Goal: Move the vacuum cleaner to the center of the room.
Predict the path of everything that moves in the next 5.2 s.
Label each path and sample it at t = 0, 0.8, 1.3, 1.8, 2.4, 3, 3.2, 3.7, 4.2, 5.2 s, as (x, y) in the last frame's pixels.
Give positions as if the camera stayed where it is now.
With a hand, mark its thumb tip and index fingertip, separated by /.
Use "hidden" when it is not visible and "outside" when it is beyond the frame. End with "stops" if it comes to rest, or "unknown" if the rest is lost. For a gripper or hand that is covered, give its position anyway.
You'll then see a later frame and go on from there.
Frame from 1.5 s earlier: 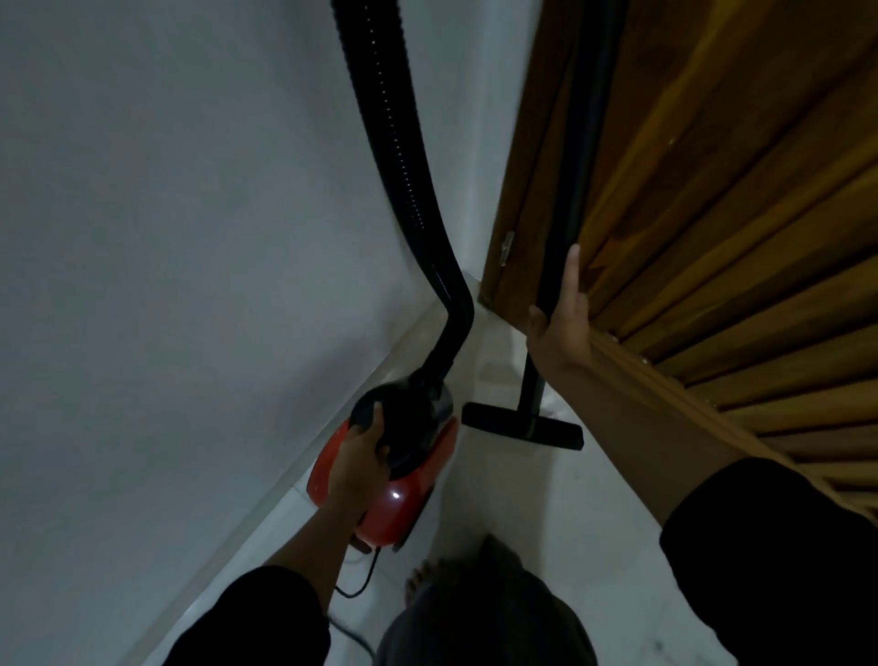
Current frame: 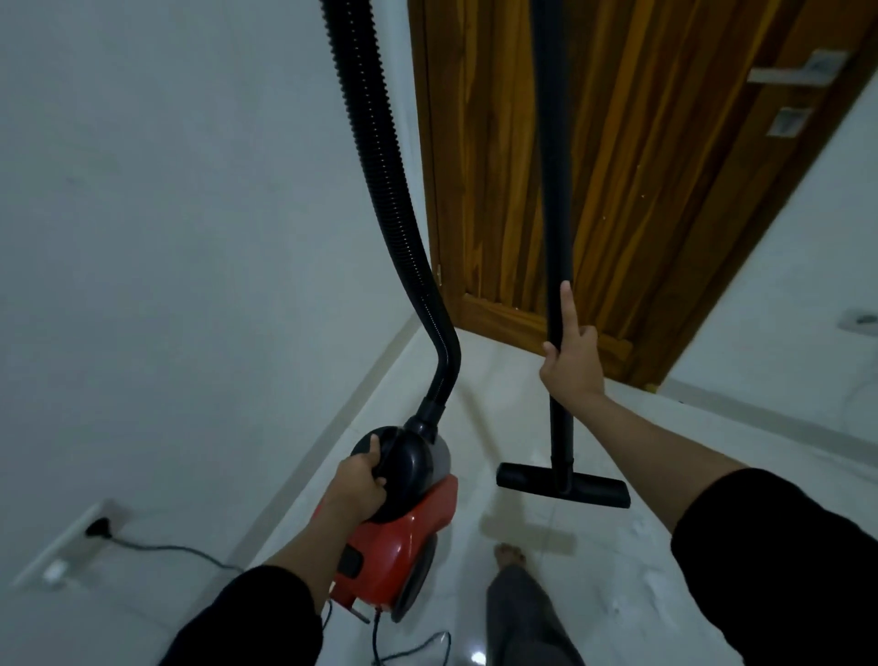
red and black canister vacuum cleaner: (395, 519) outside outside outside outside outside outside outside outside outside
black vacuum wand with floor nozzle: (560, 282) (764, 568) outside outside outside outside outside outside outside outside
black ribbed vacuum hose: (377, 137) outside hidden hidden outside outside outside outside outside outside
left hand: (375, 474)/(365, 428) outside outside outside outside outside outside outside outside outside
right hand: (548, 343)/(570, 286) (742, 654)/(813, 602) outside outside outside outside outside outside outside outside

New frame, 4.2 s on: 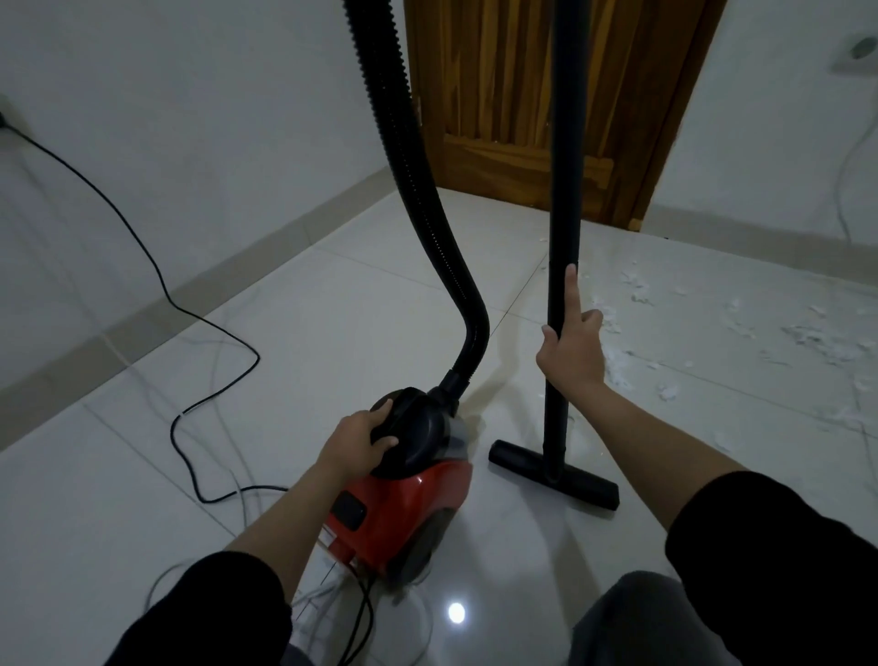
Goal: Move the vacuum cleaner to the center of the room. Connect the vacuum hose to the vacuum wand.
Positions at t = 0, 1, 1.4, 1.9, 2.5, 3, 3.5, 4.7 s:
black vacuum wand with floor nozzle: (564, 264) (575, 281) (576, 280) (578, 282) (583, 280) (595, 266) (584, 229) outside
black ribbed vacuum hose: (401, 137) (435, 215) (435, 215) (435, 215) (435, 215) (435, 215) (435, 215) hidden
left hand: (392, 437)/(384, 394) (366, 512)/(336, 463) (354, 513)/(340, 447) (352, 513)/(338, 448) (385, 475)/(351, 431) (379, 477)/(395, 429) (434, 391)/(396, 348) outside
right hand: (549, 327)/(577, 264) (558, 335)/(590, 272) (558, 333)/(592, 270) (561, 332)/(594, 269) (563, 336)/(600, 274) (569, 332)/(607, 264) (552, 279)/(601, 202) outside

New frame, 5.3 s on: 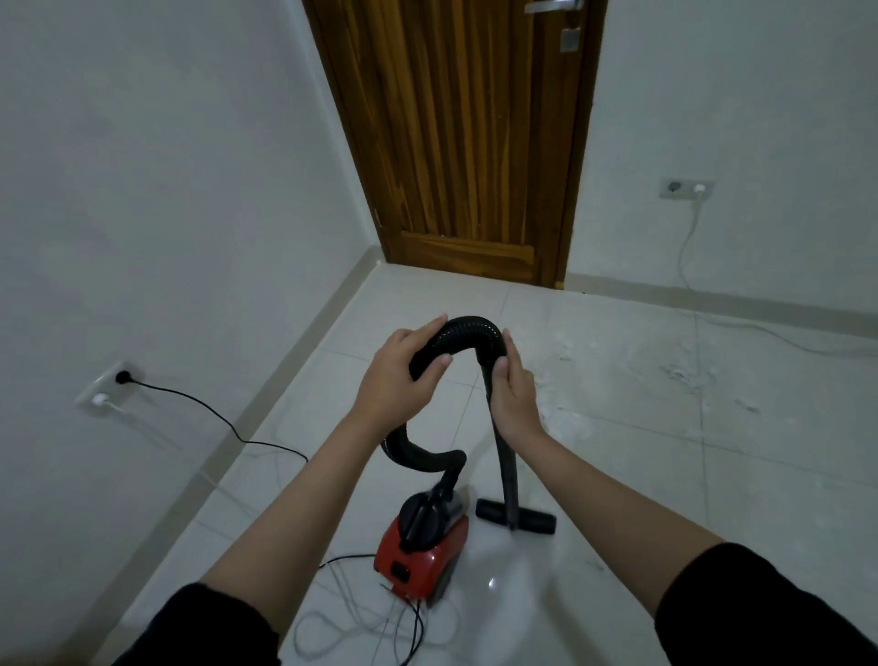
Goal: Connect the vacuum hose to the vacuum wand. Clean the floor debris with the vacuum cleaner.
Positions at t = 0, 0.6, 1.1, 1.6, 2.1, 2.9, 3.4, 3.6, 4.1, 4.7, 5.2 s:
black vacuum wand with floor nozzle: (505, 446) (467, 490) (435, 516) (432, 531) (423, 557) (441, 564) (488, 554) (495, 548) (482, 542) (505, 480) (531, 427)
black ribbed vacuum hose: (410, 378) (367, 472) (268, 604) (260, 650) outside outside outside outside outside (371, 600) (411, 547)
left hand: (446, 355)/(441, 314) (429, 452)/(459, 401) (351, 569)/(384, 526) (362, 582)/(384, 553) (371, 639)/(391, 601) (396, 658)/(411, 617) (456, 648)/(460, 613) (467, 653)/(470, 615) (459, 642)/(460, 613) (495, 553)/(495, 534) (530, 495)/(524, 477)
right hand: (497, 352)/(499, 327) (483, 412)/(459, 421) (398, 522)/(404, 519) (405, 542)/(407, 537) (393, 578)/(421, 564) (423, 590)/(431, 581) (462, 577)/(473, 566) (468, 587)/(483, 562) (464, 577)/(472, 564) (487, 516)/(493, 506) (511, 469)/(522, 455)

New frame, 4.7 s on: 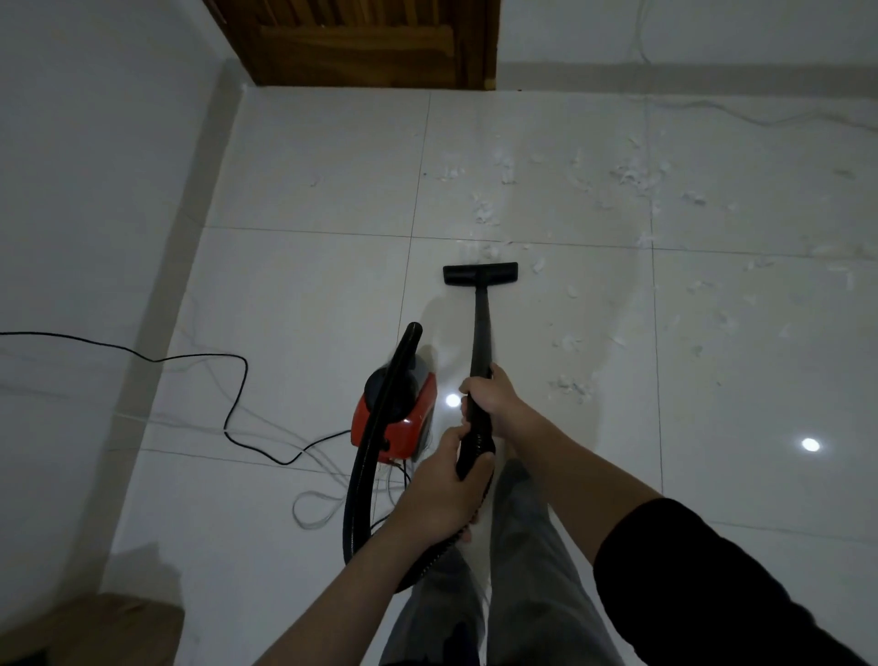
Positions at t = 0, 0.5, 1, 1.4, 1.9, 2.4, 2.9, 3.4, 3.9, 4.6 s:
black vacuum wand with floor nozzle: (481, 354) (500, 282) (482, 251) (454, 199) (462, 137) (472, 52) (476, 25) (481, 19) (480, 27) (456, 106)
black ribbed vacuum hose: (357, 542) (391, 467) (350, 421) (294, 363) (304, 268) (413, 126) (322, 106) (331, 98) (325, 107) (278, 225)
left hand: (491, 451)/(486, 425) (519, 370)/(505, 348) (488, 322)/(481, 307) (449, 256)/(442, 246) (460, 174)/(449, 172) (465, 74)/(459, 78) (468, 44)/(462, 50) (477, 37)/(471, 44) (476, 40)/(470, 47) (456, 129)/(451, 134)
right hand: (464, 393)/(469, 380) (481, 334)/(490, 314) (462, 303)/(471, 285) (441, 252)/(448, 240) (447, 186)/(459, 178) (455, 110)/(467, 103) (463, 77)/(471, 69) (467, 72)/(472, 69) (466, 80)/(473, 78) (447, 161)/(453, 157)

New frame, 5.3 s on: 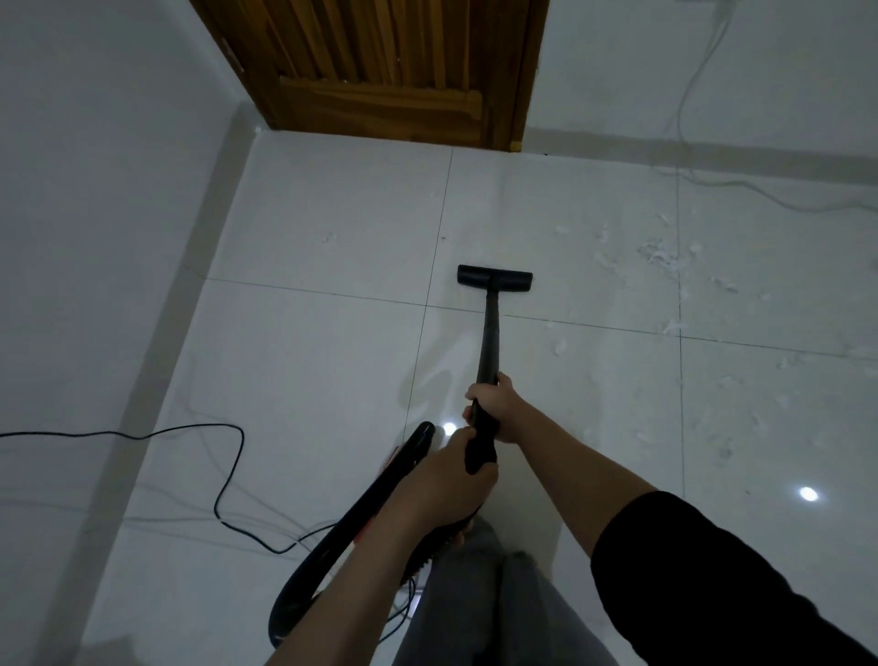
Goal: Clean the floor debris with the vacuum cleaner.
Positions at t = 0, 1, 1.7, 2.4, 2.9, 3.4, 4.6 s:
black vacuum wand with floor nozzle: (490, 357) (537, 540) outside (483, 648) (526, 521) (519, 383) (455, 126)
black ribbed vacuum hose: (288, 615) outside outside outside outside outside (322, 227)
left hand: (493, 457)/(490, 447) outside outside outside outside/(569, 653) (575, 483)/(554, 472) (471, 138)/(458, 148)
right hand: (468, 399)/(482, 379) (505, 568)/(516, 537) outside (463, 634)/(467, 634) (502, 540)/(504, 541) (504, 417)/(506, 409) (441, 179)/(448, 186)

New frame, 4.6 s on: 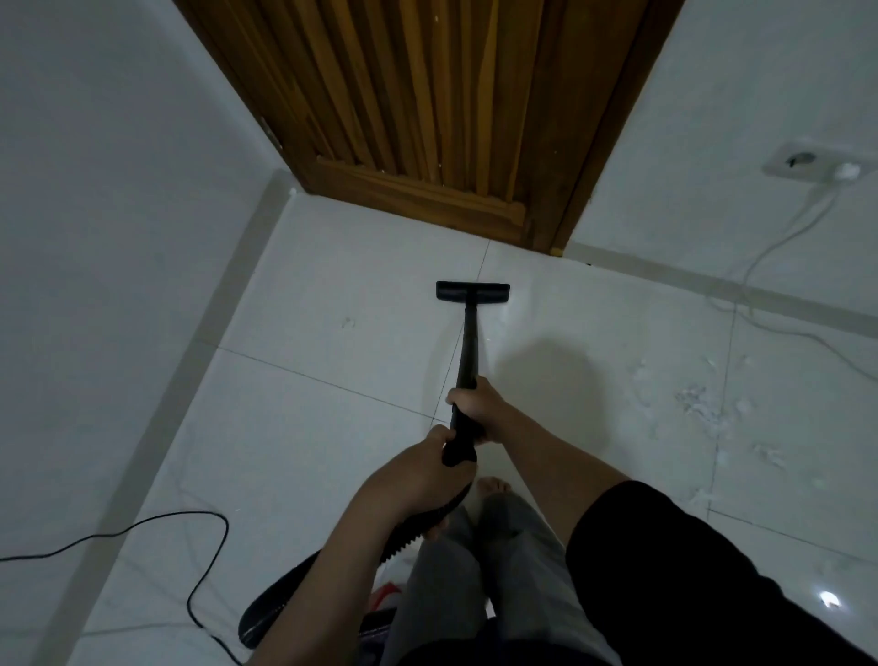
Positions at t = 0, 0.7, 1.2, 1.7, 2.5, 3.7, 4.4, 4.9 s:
black vacuum wand with floor nozzle: (468, 365) (413, 278) (410, 286) (394, 360) (341, 441) outside outside outside
black ribbed vacuum hose: (261, 618) (294, 390) (287, 390) (145, 533) (171, 620) outside outside outside
left hand: (471, 456)/(460, 433) (375, 342)/(376, 326) (367, 347)/(370, 334) (343, 452)/(349, 423) (262, 568)/(280, 520) outside outside outside
right hand: (447, 401)/(457, 394) (392, 316)/(409, 311) (389, 318)/(403, 316) (369, 391)/(394, 381) (316, 474)/(354, 453) outside/(316, 654) outside outside

